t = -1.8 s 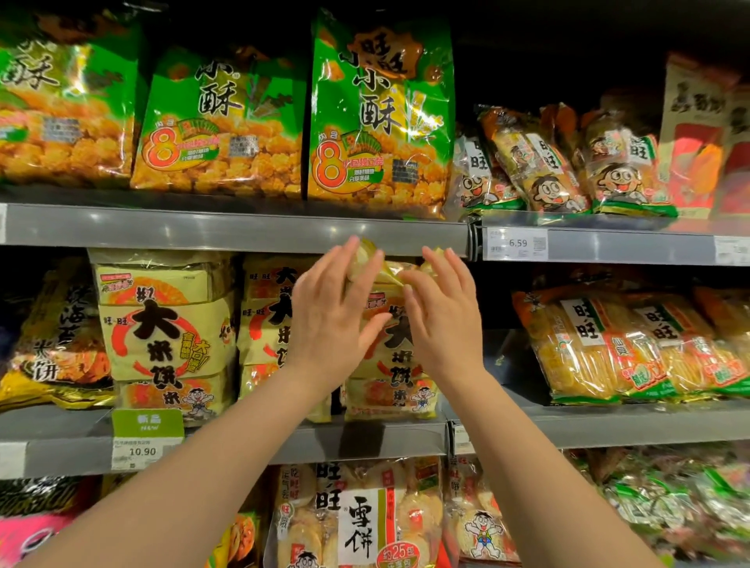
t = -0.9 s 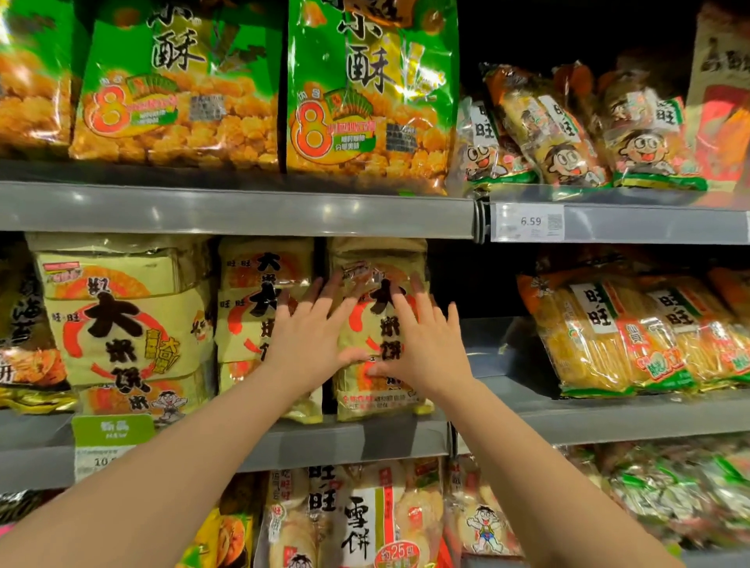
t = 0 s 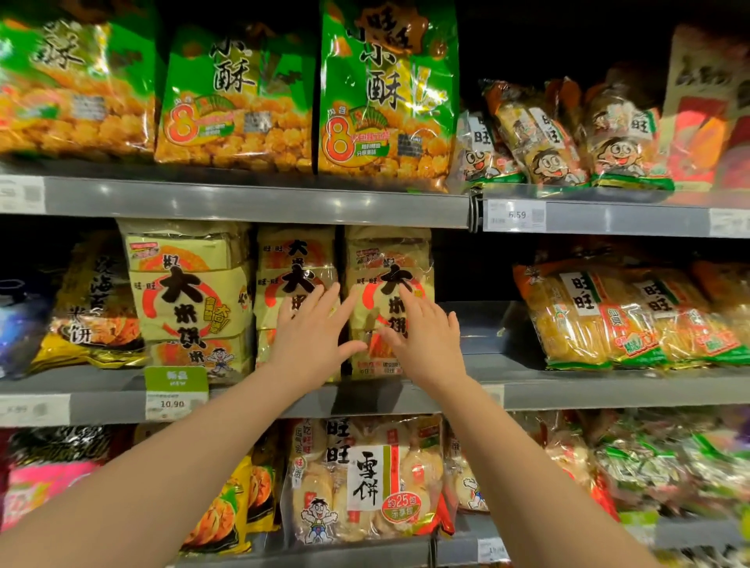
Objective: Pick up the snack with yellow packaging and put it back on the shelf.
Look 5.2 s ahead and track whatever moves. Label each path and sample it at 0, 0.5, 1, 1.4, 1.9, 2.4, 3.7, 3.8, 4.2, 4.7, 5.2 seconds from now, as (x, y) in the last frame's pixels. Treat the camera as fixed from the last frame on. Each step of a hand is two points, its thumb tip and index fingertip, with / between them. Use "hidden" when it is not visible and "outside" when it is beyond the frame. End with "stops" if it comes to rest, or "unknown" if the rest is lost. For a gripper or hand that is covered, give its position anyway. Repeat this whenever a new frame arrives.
golden yellow seaweed cracker bag: (219, 506) (219, 506) (219, 506) (197, 491) (198, 496) (164, 512) (52, 292) (47, 298) (60, 295) (74, 298) (102, 301)
left hand: (369, 335)/(357, 280) (236, 466)/(235, 447) (162, 514)/(144, 488) (178, 475)/(122, 452) (163, 511)/(136, 504) (117, 539)/(79, 534) outside outside (16, 302)/outside outside (57, 261)/(39, 229)
right hand: (381, 320)/(401, 280) (308, 461)/(303, 458) (225, 506)/(241, 485) (205, 475)/(251, 466) (194, 515)/(240, 475) (160, 538)/(213, 485) (50, 310)/(123, 275) (55, 314)/(124, 276) (33, 311)/(47, 243) (54, 270)/(62, 216) (61, 285)/(76, 237)

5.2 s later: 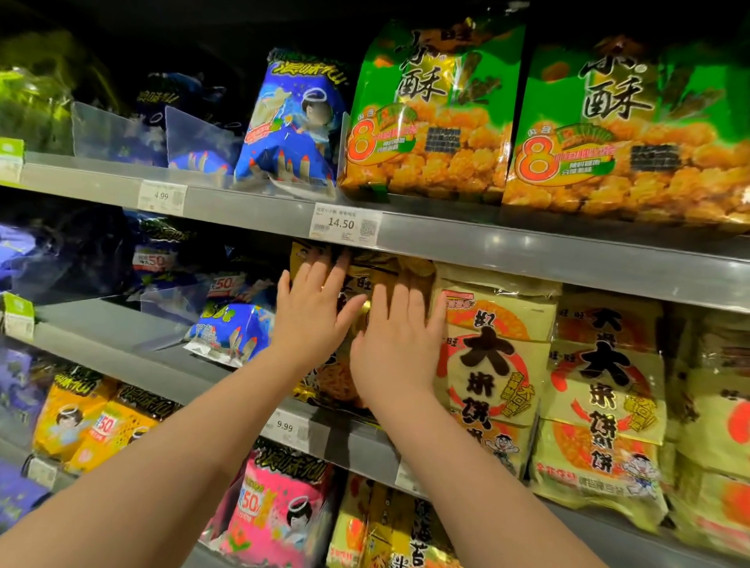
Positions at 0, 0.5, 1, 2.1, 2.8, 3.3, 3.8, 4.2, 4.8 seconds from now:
golden yellow seaweed cracker bag: (357, 328) (366, 331) (371, 328) (365, 332) (386, 383) stops
golden yellow seaweed cracker bag: (410, 536) (410, 536) (410, 536) (410, 536) (410, 536) (417, 561) (417, 561) outside outside
left hand: (360, 293)/(341, 256) (380, 306)/(359, 269) (356, 368)/(354, 315) (344, 390)/(349, 340) outside (407, 528)/(372, 524) (406, 519)/(369, 514) outside/(351, 543) outside
right hand: (363, 320)/(381, 271) (361, 350)/(378, 302) (357, 386)/(368, 313) (356, 391)/(353, 348) outside (433, 557)/outside (426, 549)/(474, 562) outside outside

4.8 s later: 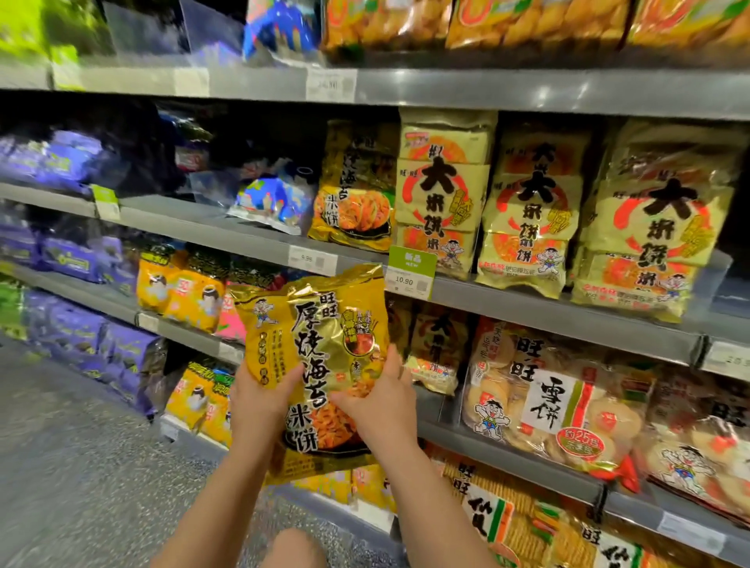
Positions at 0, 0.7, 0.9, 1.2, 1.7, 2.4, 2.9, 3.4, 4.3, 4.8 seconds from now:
golden yellow seaweed cracker bag: (319, 369) (302, 138) (321, 141) (317, 161) (323, 170) (342, 188) (355, 185) (355, 187) (347, 185) (347, 185)
left hand: (310, 360)/(271, 352) (283, 154)/(247, 136) (294, 147)/(260, 118) (301, 168)/(267, 147) (310, 167)/(281, 136) (324, 161)/(325, 151) (348, 162)/(337, 135) (350, 163)/(340, 139) (383, 350)/(369, 322) (383, 342)/(356, 327)
right hand: (328, 387)/(393, 337) (324, 185)/(393, 128) (341, 176)/(384, 146) (339, 191)/(380, 163) (323, 164)/(328, 106) (340, 164)/(357, 134) (344, 208)/(357, 151) (344, 215)/(357, 158) (399, 353)/(410, 340) (404, 350)/(412, 351)

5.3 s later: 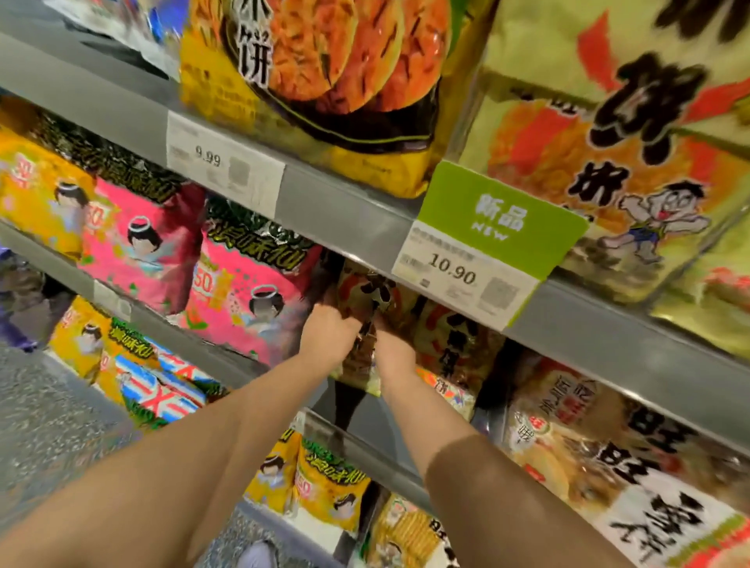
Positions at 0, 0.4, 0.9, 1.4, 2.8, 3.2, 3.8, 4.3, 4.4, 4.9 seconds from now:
pale yellow rice cracker pack: (366, 322) (367, 350) (388, 472) outside outside outside outside outside outside outside
left hand: (352, 318)/(341, 333) (365, 341)/(317, 299) (377, 524)/(318, 424) outside unknown
right hand: (373, 313)/(371, 322) (389, 337)/(409, 341) (416, 522)/(458, 460) outside unknown

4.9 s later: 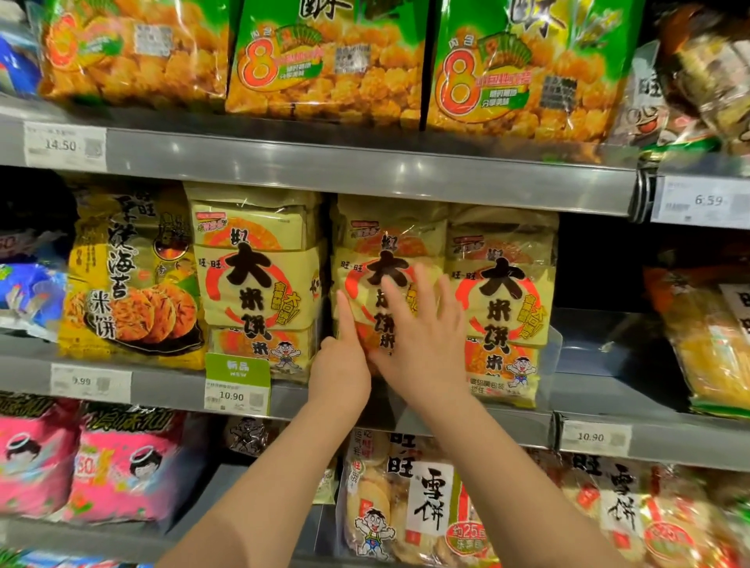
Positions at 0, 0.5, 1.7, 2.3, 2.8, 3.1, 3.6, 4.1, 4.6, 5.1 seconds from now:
pale yellow rice cracker pack: (327, 478) (327, 478) (327, 478) (301, 466) (280, 485) (266, 539) outside outside (523, 259) (506, 274)
left hand: (357, 352)/(330, 286) (362, 344)/(333, 282) (274, 452)/(252, 434) (293, 453)/(287, 462) (280, 482)/(264, 474) (275, 555)/(247, 533) outside outside/(362, 518) (485, 337)/(443, 292) (488, 347)/(442, 311)
right hand: (372, 346)/(385, 276) (348, 271)/(390, 256) (291, 448)/(305, 462) (310, 453)/(317, 458) (273, 475)/(333, 473) (257, 543)/(323, 513) outside outside/(468, 526) (501, 334)/(547, 280) (491, 357)/(539, 292)

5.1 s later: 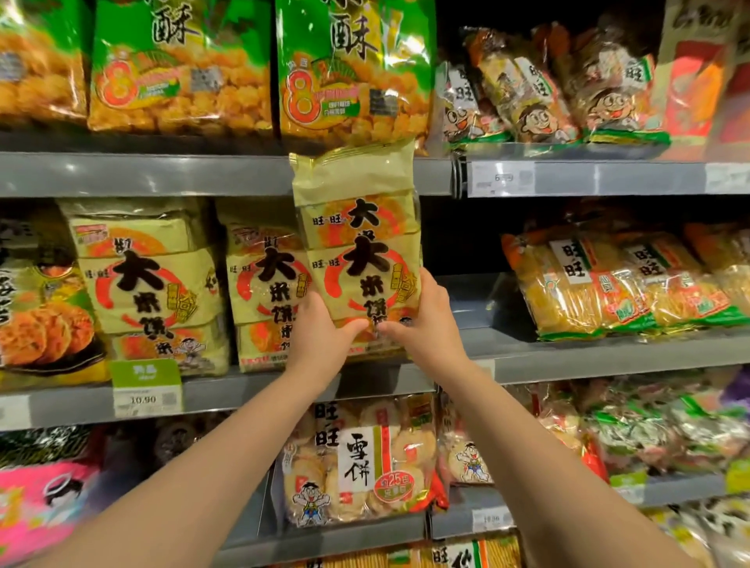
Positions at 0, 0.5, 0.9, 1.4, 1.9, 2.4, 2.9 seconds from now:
pale yellow rice cracker pack: (361, 249) (361, 255) (366, 269) (367, 273) (368, 281) stops
left hand: (366, 314)/(328, 290) (364, 313)/(333, 297) (363, 320)/(325, 307) (359, 270)/(350, 186) (380, 259)/(361, 201) (377, 247)/(365, 218) (376, 247)/(357, 195)
right hand: (371, 321)/(405, 263) (362, 323)/(397, 266) (366, 328)/(402, 275) (361, 247)/(387, 175) (378, 247)/(392, 217) (381, 235)/(393, 217) (390, 245)/(401, 204)

